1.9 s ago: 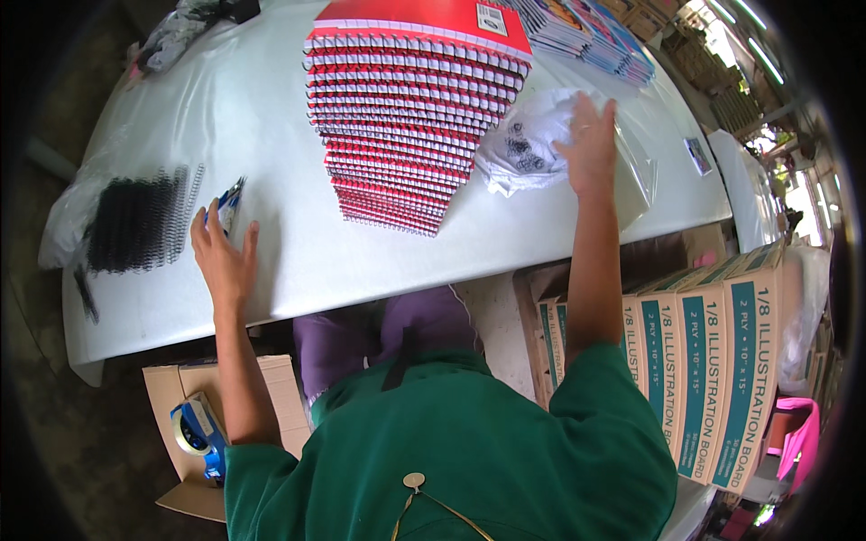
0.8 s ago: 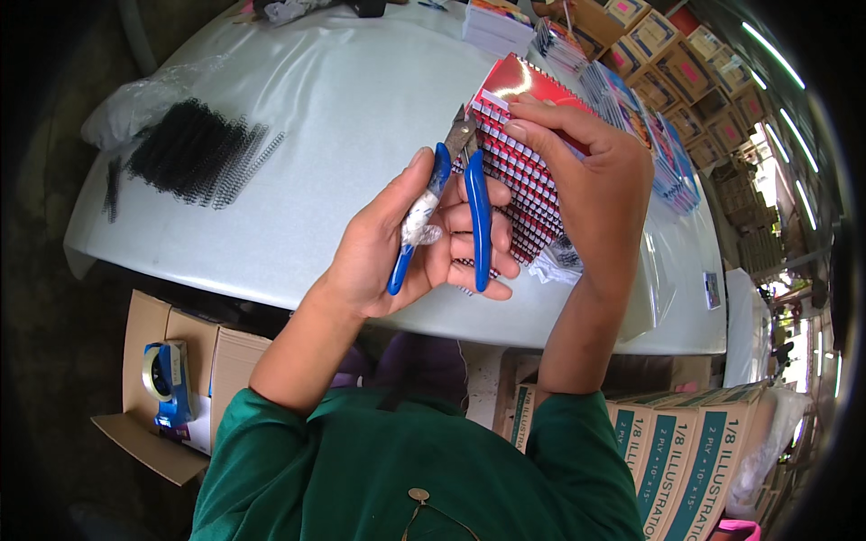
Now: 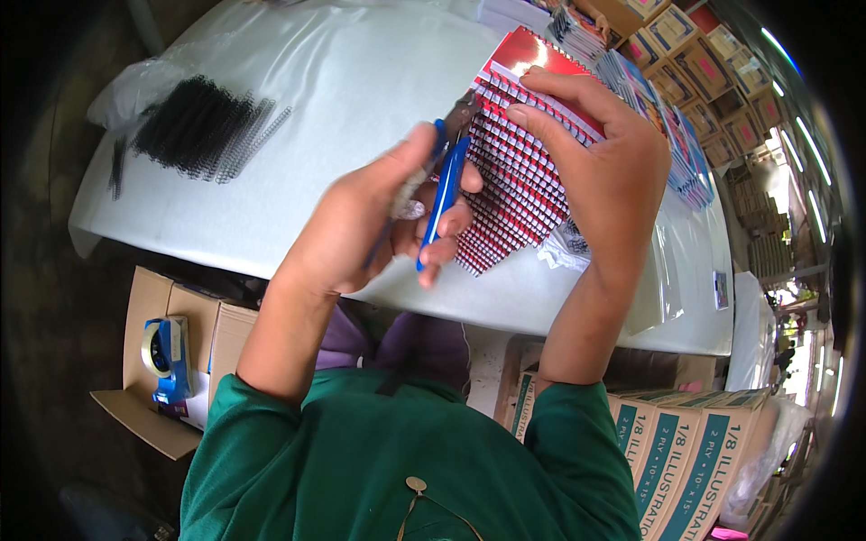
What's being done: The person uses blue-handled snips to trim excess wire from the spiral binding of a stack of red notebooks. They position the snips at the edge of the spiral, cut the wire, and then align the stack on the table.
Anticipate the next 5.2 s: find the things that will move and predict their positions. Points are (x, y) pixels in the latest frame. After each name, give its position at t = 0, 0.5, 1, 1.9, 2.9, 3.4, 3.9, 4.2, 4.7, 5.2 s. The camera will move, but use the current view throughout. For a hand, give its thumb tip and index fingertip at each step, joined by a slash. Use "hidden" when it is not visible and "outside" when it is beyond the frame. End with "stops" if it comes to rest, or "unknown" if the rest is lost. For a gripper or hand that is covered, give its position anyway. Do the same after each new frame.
blue-handled snips: (441, 169) (426, 185) (423, 195) (406, 190) (421, 189) (420, 198) (420, 207) (428, 173) (329, 178) (299, 187)
stack of red spiral notebooks: (514, 160) (515, 155) (509, 155) (502, 156) (497, 159) (497, 157) (498, 166) (494, 166) (495, 161) (507, 145)
left hand: (417, 131)/(451, 180) (408, 136)/(484, 194) (410, 147)/(483, 201) (379, 145)/(460, 191) (413, 171)/(452, 208) (406, 159)/(447, 189) (391, 162)/(467, 207) (411, 168)/(436, 196) (342, 197)/(318, 171) (420, 228)/(417, 207)
right hand: (521, 110)/(536, 86) (521, 133)/(541, 84) (514, 137)/(540, 82) (514, 144)/(538, 73) (509, 146)/(531, 70) (504, 148)/(525, 69) (508, 151)/(525, 70) (508, 152)/(522, 70) (510, 178)/(584, 73) (547, 148)/(519, 135)

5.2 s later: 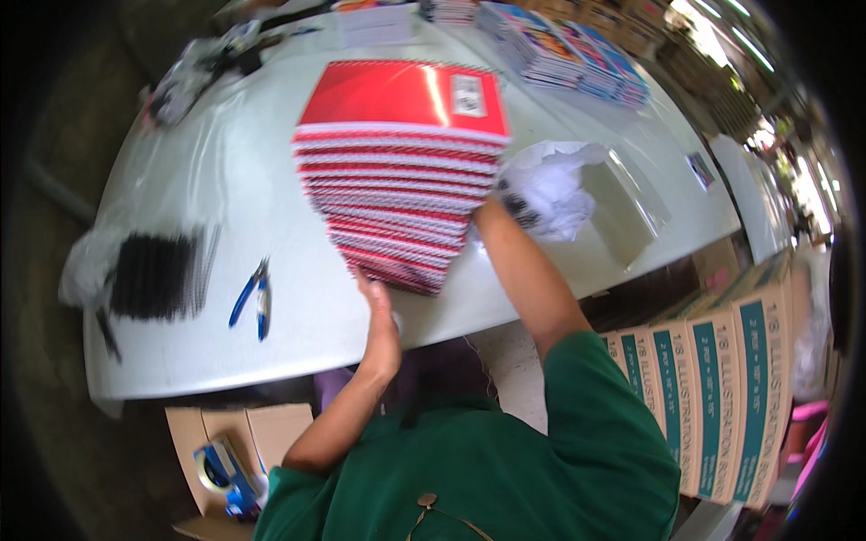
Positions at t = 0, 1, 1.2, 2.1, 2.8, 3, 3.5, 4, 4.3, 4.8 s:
stack of red spiral notebooks: (399, 169) (356, 164) (360, 165) (350, 179) (358, 162) (363, 159) (365, 171) (372, 173) (378, 172) (394, 177)
left hand: (365, 283)/(361, 258) (294, 198)/(328, 192) (275, 188)/(301, 165) (227, 181)/(241, 142) (425, 284)/(348, 269) (406, 287)/(341, 264) (340, 292)/(330, 249) (278, 269)/(321, 267) (279, 264)/(318, 276) (286, 261)/(318, 272)
right hand: (448, 142)/(422, 142) (440, 208)/(454, 186) (428, 190)/(450, 152) (414, 178)/(443, 79) (400, 142)/(379, 143) (406, 146)/(384, 150) (428, 217)/(402, 197) (413, 269)/(392, 222) (416, 278)/(391, 230) (421, 309)/(414, 230)

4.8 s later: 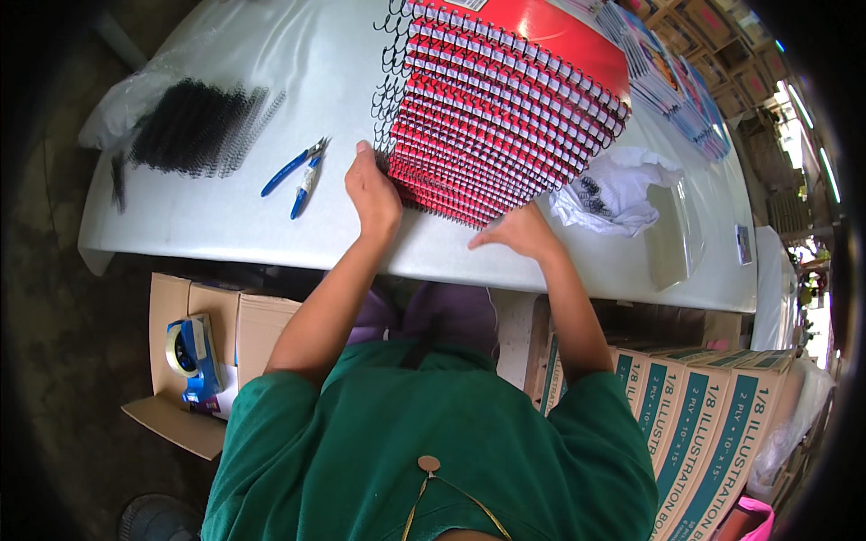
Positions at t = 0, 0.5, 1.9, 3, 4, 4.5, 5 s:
blue-handled snips: (300, 173) (300, 173) (320, 222) (395, 241) (391, 237) (395, 235) (399, 229)
stack of red spiral notebooks: (498, 108) (504, 103) (452, 125) stops
left hand: (354, 145)/(381, 169) (353, 116)/(385, 146) (315, 200)/(339, 196) (387, 216)/(420, 236) (379, 209)/(419, 233) (381, 202)/(426, 226) (383, 195)/(432, 218)
right hand: (468, 245)/(490, 168) (480, 205)/(518, 150) (373, 176)/(369, 166) (395, 183)/(392, 176) (394, 173)/(388, 176) (387, 167)/(388, 169) (390, 165)/(387, 166)

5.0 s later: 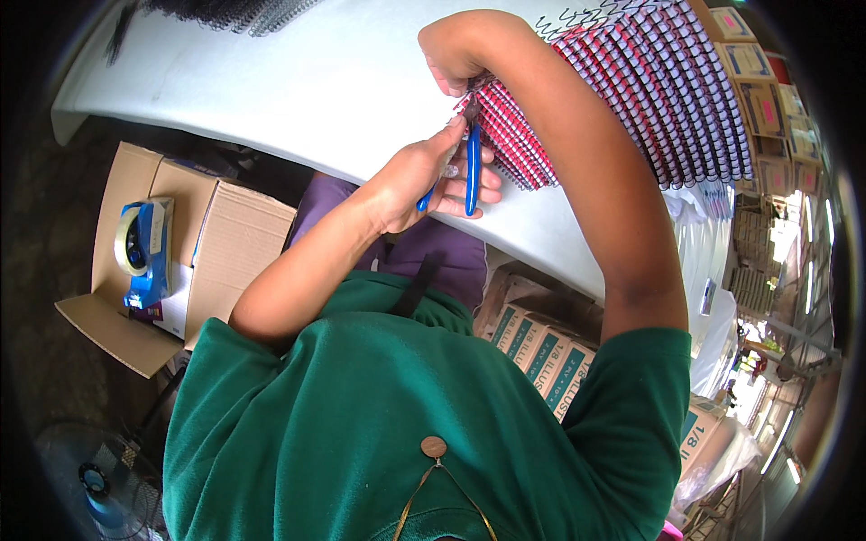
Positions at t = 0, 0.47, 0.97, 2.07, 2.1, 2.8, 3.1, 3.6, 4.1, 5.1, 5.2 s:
blue-handled snips: (460, 157) (462, 155) (472, 150) (472, 150) (470, 150) (477, 141) (477, 146) (487, 150) (499, 150) (487, 144) (476, 148)
left hand: (455, 114)/(490, 159) (454, 112)/(491, 158) (465, 104)/(503, 149) (468, 118)/(495, 164) (467, 117)/(496, 163) (472, 103)/(500, 148) (468, 105)/(501, 154) (479, 103)/(516, 153) (490, 102)/(524, 156) (478, 107)/(517, 158) (465, 109)/(505, 158)
right hand: (457, 87)/(450, 87) (464, 83)/(454, 86) (481, 82)/(476, 83) (471, 81)/(467, 84) (473, 82)/(471, 83) (487, 76)/(479, 75) (484, 80)/(478, 79) (501, 77)/(507, 82) (517, 78)/(522, 81) (506, 75)/(508, 72) (501, 83)/(506, 79)

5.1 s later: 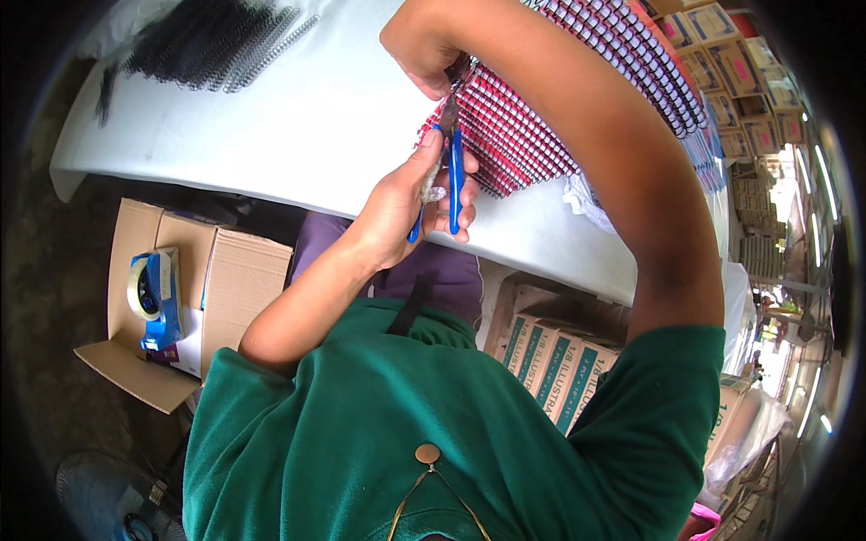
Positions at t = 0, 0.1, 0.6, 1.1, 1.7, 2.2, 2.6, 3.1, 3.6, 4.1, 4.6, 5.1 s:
blue-handled snips: (444, 162) (436, 167) (414, 190) (392, 171) (448, 155) (440, 153) (434, 159) (433, 154) (422, 162) (413, 163) (420, 139) (415, 168)
stack of red spiral notebooks: (616, 65) (616, 65) (616, 65) (616, 65) (577, 92) (576, 96) (571, 98) (566, 95) stops
bunch of black wire offcuts: (457, 69) (457, 73) (407, 101) (612, 198) hidden hidden hidden hidden hidden hidden hidden hidden
left hand: (429, 130)/(476, 169) (418, 134)/(466, 171) (387, 158)/(435, 190) (369, 141)/(418, 166) (423, 120)/(489, 157) (431, 121)/(476, 158) (433, 128)/(456, 159) (426, 130)/(445, 161) (416, 130)/(444, 169) (408, 130)/(443, 170) (427, 153)/(389, 153) (396, 133)/(454, 171)
right hand: (455, 93)/(459, 89) (452, 101)/(459, 96) (398, 116)/(383, 116) (604, 212)/(598, 198) (534, 172)/(597, 117) (530, 151)/(570, 112) (524, 158)/(562, 117) (518, 160)/(575, 122) (508, 167)/(571, 128) (496, 166)/(567, 132) stops

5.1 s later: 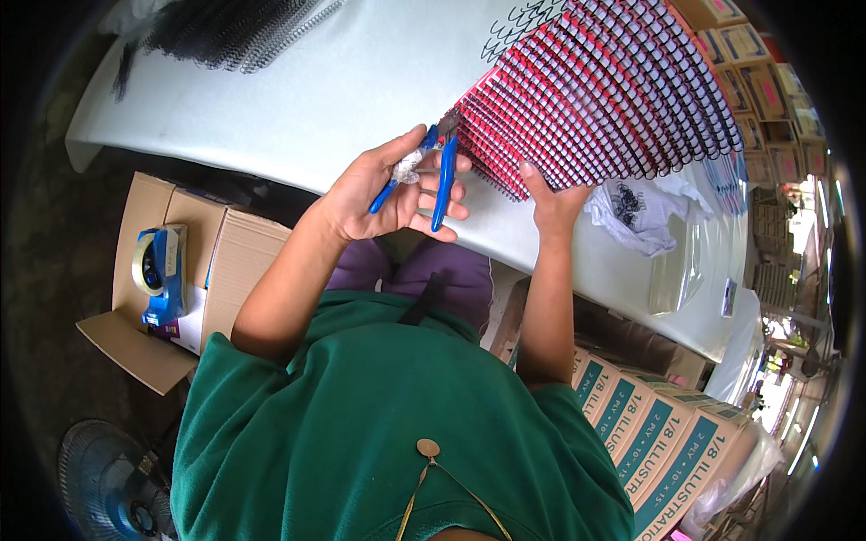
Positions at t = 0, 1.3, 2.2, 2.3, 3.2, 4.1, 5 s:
blue-handled snips: (429, 162) (415, 168) (407, 169) (406, 167) (425, 143) (406, 182) (400, 180)
left hand: (412, 124)/(470, 168) (403, 132)/(448, 173) (400, 131)/(442, 173) (396, 131)/(436, 172) (421, 149)/(413, 178) (396, 144)/(437, 185) (398, 142)/(427, 184)
right hand: (517, 166)/(596, 139) (495, 171)/(555, 140) (487, 175)/(552, 144) (488, 175)/(562, 146) (485, 180)/(560, 146) stops

